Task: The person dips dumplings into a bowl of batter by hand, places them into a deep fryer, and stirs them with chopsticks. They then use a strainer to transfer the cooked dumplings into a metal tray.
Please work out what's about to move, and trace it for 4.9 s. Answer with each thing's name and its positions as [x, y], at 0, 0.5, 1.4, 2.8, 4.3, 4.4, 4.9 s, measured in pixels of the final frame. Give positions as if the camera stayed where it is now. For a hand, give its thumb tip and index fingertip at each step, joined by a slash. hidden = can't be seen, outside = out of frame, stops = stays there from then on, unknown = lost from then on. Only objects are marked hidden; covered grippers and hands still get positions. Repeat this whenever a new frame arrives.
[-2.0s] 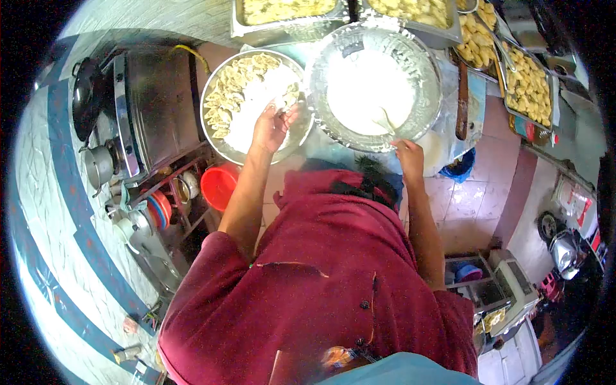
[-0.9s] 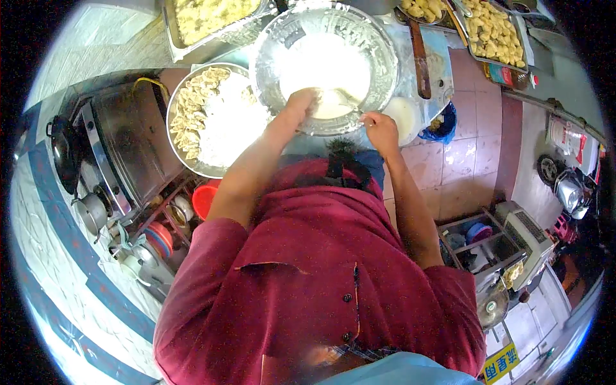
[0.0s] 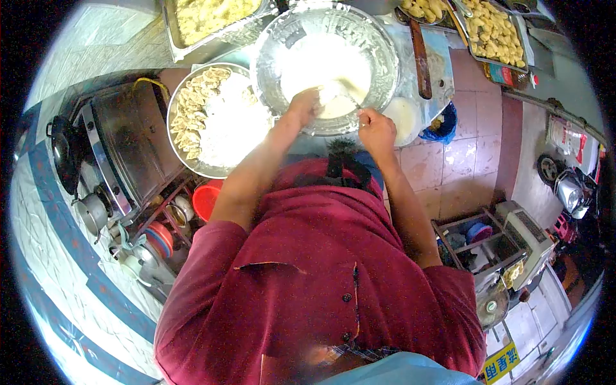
metal spoon: [349, 98] [361, 100] [348, 99] [352, 97] [342, 108] stops
dumpling: [325, 95] [322, 92] [322, 94] [218, 24] hidden hidden hidden
left hand: [317, 91]/[323, 87] [313, 88]/[319, 86] [312, 88]/[318, 85] [205, 25]/[208, 27] [217, 94]/[203, 97] [215, 96]/[207, 97] [212, 93]/[213, 94]

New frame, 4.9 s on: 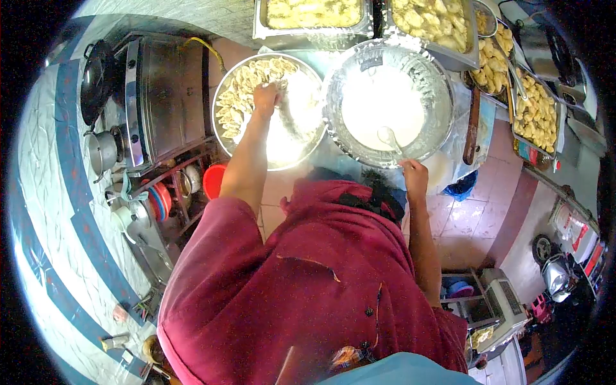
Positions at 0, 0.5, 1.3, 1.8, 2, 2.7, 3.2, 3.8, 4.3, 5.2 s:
metal spoon: [394, 143] [413, 141] [319, 104] [292, 129] [284, 137] [291, 142] [330, 128] [383, 125] [391, 130] [410, 145]
dumpling: [270, 85] [312, 100] [282, 138] [258, 161] [252, 165] [270, 152] [307, 122] [335, 106] [348, 104] [379, 129]
left hand: [273, 83]/[273, 84] [313, 106]/[316, 92] [286, 142]/[284, 131] [261, 165]/[257, 157] [255, 167]/[253, 159] [260, 152]/[265, 148] [297, 118]/[307, 116] [325, 101]/[337, 99] [340, 100]/[350, 101] [375, 132]/[376, 120]
right hand: [405, 162]/[400, 164] [420, 161]/[418, 163] [334, 116]/[335, 115] [291, 122]/[294, 120] [292, 143]/[294, 143] [303, 144]/[307, 146] [354, 147]/[350, 144] [392, 138]/[388, 133] [399, 143]/[395, 138] [415, 163]/[413, 164]

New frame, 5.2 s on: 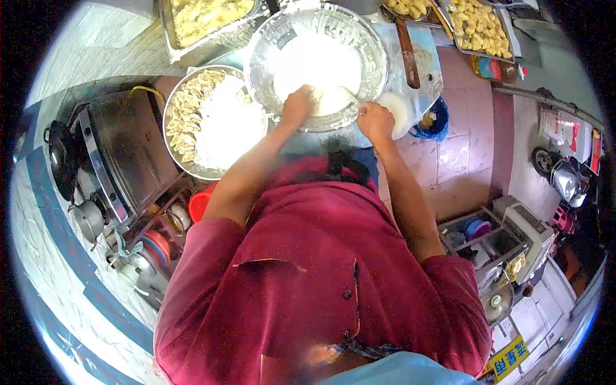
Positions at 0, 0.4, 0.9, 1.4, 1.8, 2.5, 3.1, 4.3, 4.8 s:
metal spoon: [350, 95] [356, 97] [357, 97] [357, 97] [360, 86] [348, 94] [345, 103] [339, 105] [339, 102]
dumpling: [317, 94] [317, 96] [316, 96] [317, 95] [319, 94] [228, 34] outside hidden hidden
left hand: [314, 99]/[311, 87] [312, 95]/[314, 92] [307, 91]/[310, 95] [307, 91]/[310, 96] [308, 89]/[310, 92] [214, 39]/[218, 42] outside [215, 74]/[209, 76] [221, 74]/[215, 76]

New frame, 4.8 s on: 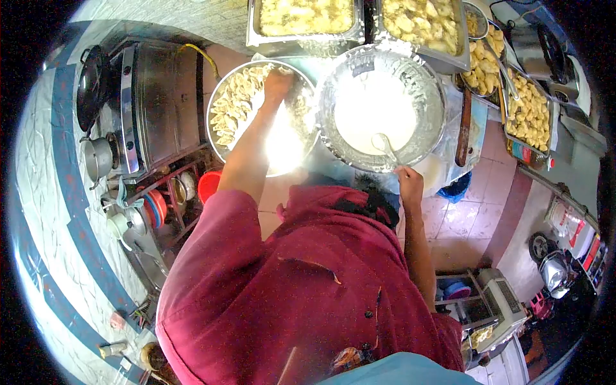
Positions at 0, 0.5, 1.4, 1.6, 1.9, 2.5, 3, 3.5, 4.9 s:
metal spoon: [389, 150] [387, 149] [406, 150] [414, 149] [396, 148] [410, 145] [409, 146] [409, 143] [400, 147]
dumpling: [284, 72] [289, 77] [372, 131] [373, 137] [373, 135] [374, 135] [376, 135] [374, 130] hidden
left hand: [288, 75]/[280, 73] [290, 81]/[285, 71] [368, 137]/[372, 124] [369, 138]/[369, 129] [372, 138]/[373, 130] [370, 127]/[373, 132] [370, 134]/[375, 130] [365, 126]/[370, 122] [338, 79]/[337, 60]
right hand: [401, 169]/[396, 170] [400, 170]/[395, 170] [414, 170]/[412, 169] [418, 172]/[418, 174] [406, 166]/[404, 165] [414, 169]/[412, 169] [415, 171]/[413, 169] [415, 166]/[412, 166] [402, 171]/[402, 166]

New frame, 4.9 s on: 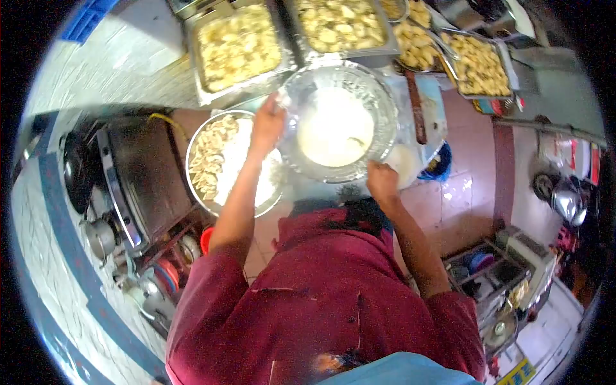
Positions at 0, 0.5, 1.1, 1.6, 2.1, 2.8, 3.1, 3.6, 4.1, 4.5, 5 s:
metal spoon: [364, 149] [366, 162] stops
long-handled mesh strainer: [399, 14] [399, 14] [399, 14] [399, 14] [400, 10] [489, 116] [445, 161] [487, 140] [404, 24] [358, 29] [359, 8]
left hand: [282, 110]/[278, 94] [400, 184]/[401, 179] [384, 168]/[380, 165] [400, 171]/[393, 166] [412, 166]/[403, 157] [419, 172]/[411, 158] [423, 172]/[420, 155] [424, 169]/[417, 155] [403, 182]/[389, 178] [381, 229]/[372, 230] [372, 229]/[370, 229]
right hand: [372, 171]/[371, 166] [407, 166]/[409, 164] [397, 164]/[392, 161] [450, 110]/[450, 107] [432, 39]/[429, 42] [492, 173]/[492, 163] [447, 196]/[449, 186] [483, 190]/[488, 184] [475, 78]/[463, 63] [424, 48]/[409, 37] [431, 43]/[415, 28]

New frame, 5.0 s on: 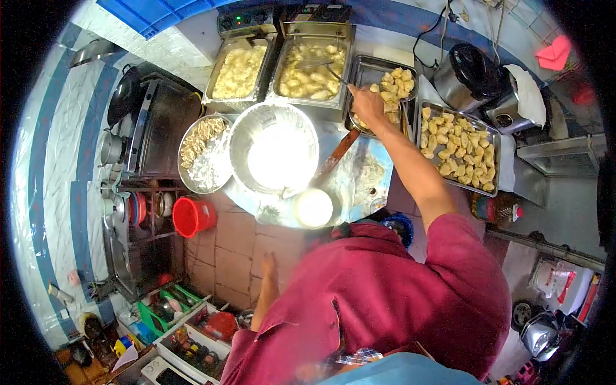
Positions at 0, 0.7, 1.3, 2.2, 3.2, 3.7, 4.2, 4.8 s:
long-handled mesh strainer: [314, 64] [320, 63] [313, 64] [310, 79] [314, 63] [308, 71] [309, 71] [308, 87]
left hand: [271, 251]/[272, 251] [281, 260]/[282, 261] [281, 259]/[283, 260] [283, 254]/[283, 254] [284, 253]/[284, 252] [285, 256]/[288, 256] [285, 253]/[285, 254] [286, 250]/[286, 251]
right hand: [361, 100]/[350, 85] [366, 79]/[359, 65] [360, 99]/[350, 87] [358, 106]/[349, 96] [364, 99]/[355, 87] [353, 83]/[346, 74] [372, 102]/[361, 91] [363, 109]/[352, 98]

